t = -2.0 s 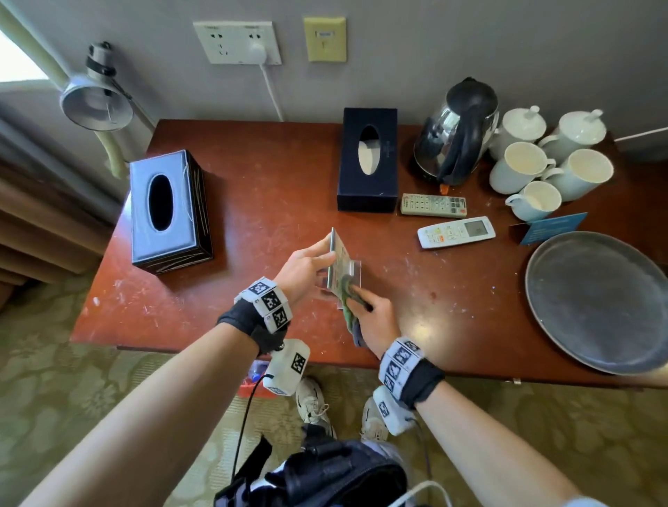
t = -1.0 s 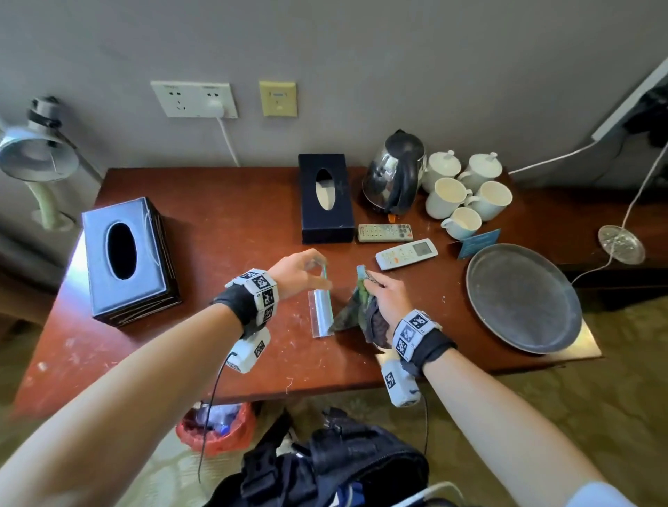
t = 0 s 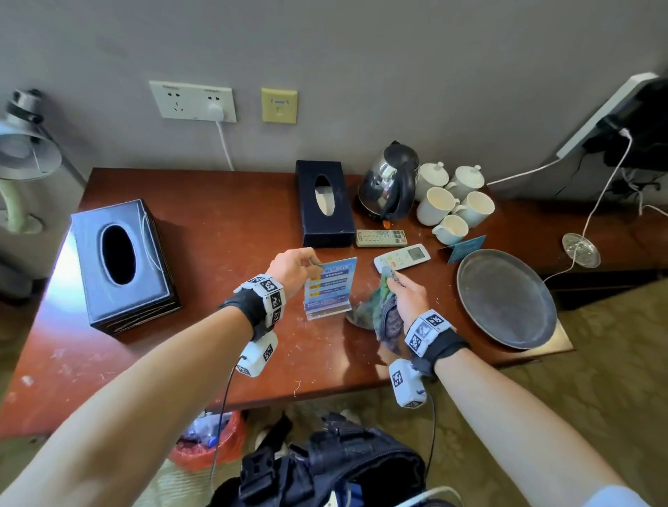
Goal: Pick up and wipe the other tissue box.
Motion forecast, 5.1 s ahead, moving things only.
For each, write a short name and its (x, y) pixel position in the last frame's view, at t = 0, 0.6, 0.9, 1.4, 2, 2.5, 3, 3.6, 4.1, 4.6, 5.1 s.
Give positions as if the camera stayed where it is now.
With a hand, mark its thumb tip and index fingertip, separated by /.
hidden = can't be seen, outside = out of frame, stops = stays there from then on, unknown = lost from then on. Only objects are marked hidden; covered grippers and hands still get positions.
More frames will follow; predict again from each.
acrylic sign stand with blue card: (330, 287) (356, 244) stops
purple-green cleaning cloth: (380, 312) (406, 277) (401, 263) (397, 269) (374, 292) (301, 297) (211, 289) (210, 269) (243, 271) (284, 295) (332, 326)
black leather tissue box with stitching: (124, 264) (124, 264) (124, 264) (124, 264) (124, 264) (124, 264) (124, 264) (125, 256) (125, 256) (206, 286) (263, 324)
left hand: (324, 269)/(323, 272) (354, 223)/(354, 226) (355, 223)/(354, 223) (352, 229)/(346, 222) (311, 239)/(296, 228) (217, 277)/(195, 269) (129, 305)/(98, 293) (169, 286)/(118, 270) (180, 290)/(139, 277) (231, 348)/(202, 313) (259, 409)/(251, 355)
right hand: (388, 280)/(389, 271) (415, 245)/(416, 238) (402, 231)/(402, 228) (400, 241)/(400, 238) (375, 259)/(370, 254) (285, 269)/(280, 261) (192, 266)/(185, 256) (193, 247)/(190, 238) (235, 249)/(231, 240) (268, 270)/(268, 270) (324, 306)/(334, 314)

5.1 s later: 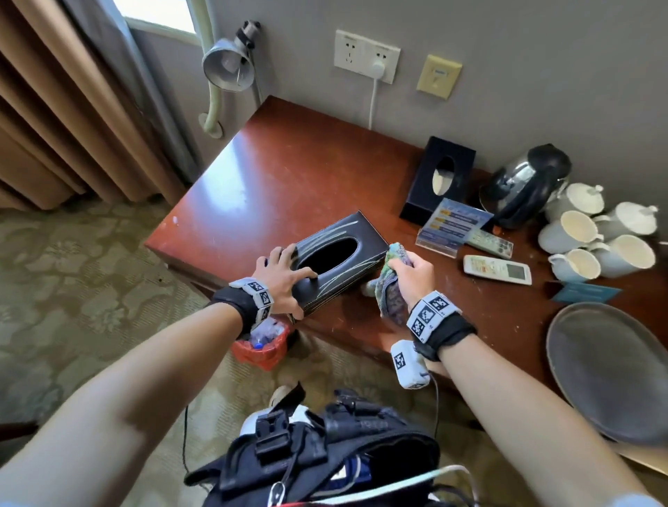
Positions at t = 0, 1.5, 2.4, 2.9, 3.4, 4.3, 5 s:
purple-green cleaning cloth: (390, 284) (418, 299) (408, 311) (414, 303) (415, 317) (430, 271) (414, 282)
black leather tissue box with stitching: (334, 259) (374, 284) stops
left hand: (300, 318)/(314, 276) (321, 315)/(343, 253) (322, 314)/(344, 254) (321, 314)/(344, 254) (322, 314)/(344, 252) (327, 302)/(329, 242) (327, 301)/(329, 241)
right hand: (392, 264)/(397, 275) (378, 297)/(381, 288) (397, 304)/(404, 295) (398, 297)/(410, 285) (432, 299)/(439, 293) (408, 274)/(410, 253) (413, 269)/(418, 257)

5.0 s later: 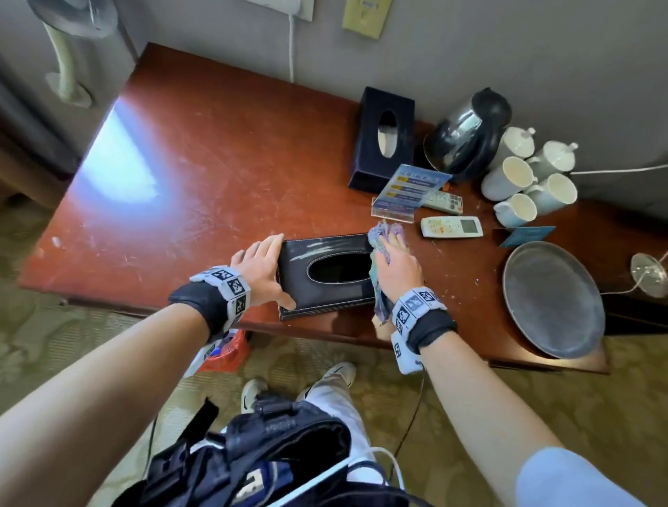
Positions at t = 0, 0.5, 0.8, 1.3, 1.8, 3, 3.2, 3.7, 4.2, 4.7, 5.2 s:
purple-green cleaning cloth: (383, 261) (368, 251) (380, 263) (359, 256) (367, 255) (324, 259) (356, 263) (417, 285) (367, 293) (424, 212) (434, 210)
black leather tissue box with stitching: (338, 273) (342, 273) (339, 272) (340, 271) (339, 270) (345, 272) (343, 272) (343, 273) (348, 272) (341, 243) (341, 248)
left hand: (296, 305)/(280, 233) (297, 304)/(280, 233) (297, 304)/(279, 232) (298, 305)/(271, 236) (297, 304)/(271, 238) (292, 318)/(278, 238) (292, 319)/(278, 237) (294, 320)/(280, 238) (298, 321)/(281, 241) (299, 251)/(282, 228) (289, 279)/(289, 227)
right hand: (381, 249)/(382, 232) (346, 244)/(347, 227) (382, 233)/(387, 223) (330, 233)/(330, 220) (339, 235)/(335, 219) (299, 297)/(290, 277) (329, 297)/(323, 280) (395, 301)/(390, 281) (332, 307)/(330, 289) (452, 190)/(447, 181) (450, 185)/(454, 170)

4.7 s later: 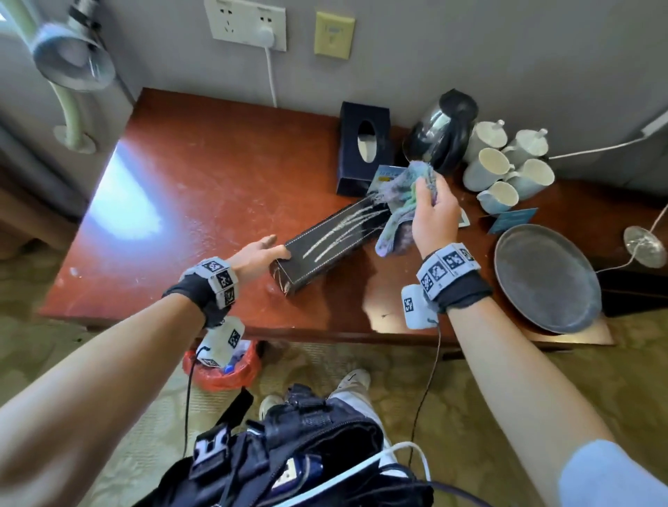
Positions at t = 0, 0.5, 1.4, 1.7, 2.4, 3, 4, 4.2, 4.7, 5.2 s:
purple-green cleaning cloth: (402, 204) (412, 202) (376, 218) (329, 242) (377, 230) (374, 233) (392, 239) (329, 238) (376, 237) (370, 219)
black leather tissue box with stitching: (332, 243) (332, 247) (327, 256) (332, 255) (320, 257) (323, 257) (324, 257) (332, 254) (321, 262) (307, 247)
left hand: (293, 254)/(277, 236) (286, 280)/(282, 233) (286, 283)/(284, 235) (283, 282)/(273, 232) (282, 283)/(270, 237) (282, 285)/(270, 237) (280, 284)/(268, 235) (281, 285)/(268, 235) (279, 284)/(267, 247) (248, 239)/(255, 234)
right hand: (423, 180)/(420, 174) (422, 177)/(425, 163) (362, 231)/(366, 221) (305, 257)/(308, 236) (339, 241)/(351, 220) (339, 247)/(338, 232) (372, 235)/(375, 219) (293, 261)/(291, 251) (376, 216)/(378, 205) (384, 191)/(385, 190)

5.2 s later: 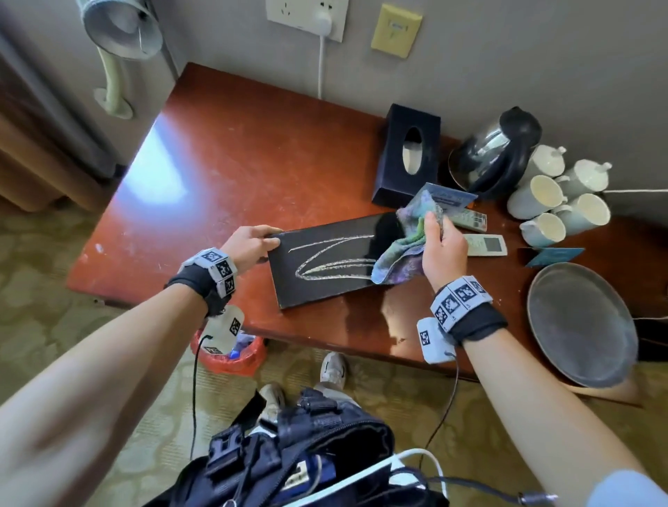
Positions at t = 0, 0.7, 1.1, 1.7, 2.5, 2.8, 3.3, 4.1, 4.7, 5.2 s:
purple-green cleaning cloth: (407, 240) (367, 239) (381, 231) (373, 239) (365, 246) (324, 258) (374, 250) (356, 244) (375, 258) (316, 273)
left hand: (276, 243)/(285, 237) (293, 295)/(270, 233) (293, 295)/(272, 233) (295, 297)/(273, 233) (293, 303)/(272, 233) (294, 303)/(272, 233) (293, 303)/(272, 234) (294, 303)/(263, 238) (294, 300)/(266, 237) (285, 292)/(266, 237)
right hand: (429, 216)/(428, 212) (319, 256)/(320, 238) (369, 247)/(372, 237) (328, 255)/(325, 243) (336, 258)/(328, 237) (300, 274)/(286, 253) (354, 250)/(354, 230) (346, 241)/(336, 220) (363, 260)/(361, 241) (286, 296)/(288, 275)

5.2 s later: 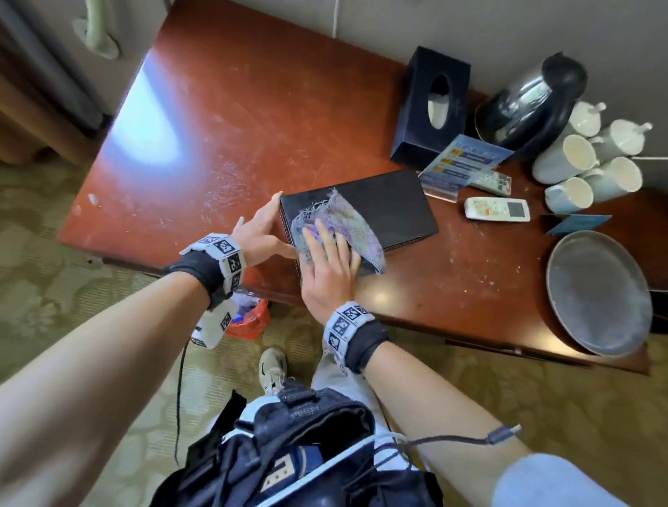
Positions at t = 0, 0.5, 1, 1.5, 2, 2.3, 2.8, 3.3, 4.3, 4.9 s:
purple-green cleaning cloth: (334, 232) (397, 233) (432, 203) (396, 189) (398, 177) (378, 184) (408, 170) (418, 179) (360, 203) (389, 193)
black leather tissue box with stitching: (360, 217) (353, 221) (360, 230) (337, 194) (342, 211) (349, 211) (344, 210) (343, 211) (346, 210) (338, 212)
left hand: (300, 252)/(279, 191) (316, 281)/(311, 198) (300, 263)/(313, 208) (296, 225)/(279, 171) (296, 239)/(288, 186) (298, 240)/(288, 186) (297, 241)/(288, 187) (296, 240)/(288, 187) (295, 242)/(272, 198) (294, 241)/(271, 197)
right hand: (302, 256)/(303, 234) (402, 220)/(403, 200) (450, 189)/(455, 165) (402, 183)/(403, 161) (400, 153)/(395, 135) (324, 199)/(323, 181) (402, 185)/(404, 166) (397, 186)/(398, 165) (341, 210)/(323, 186) (347, 206)/(335, 185)

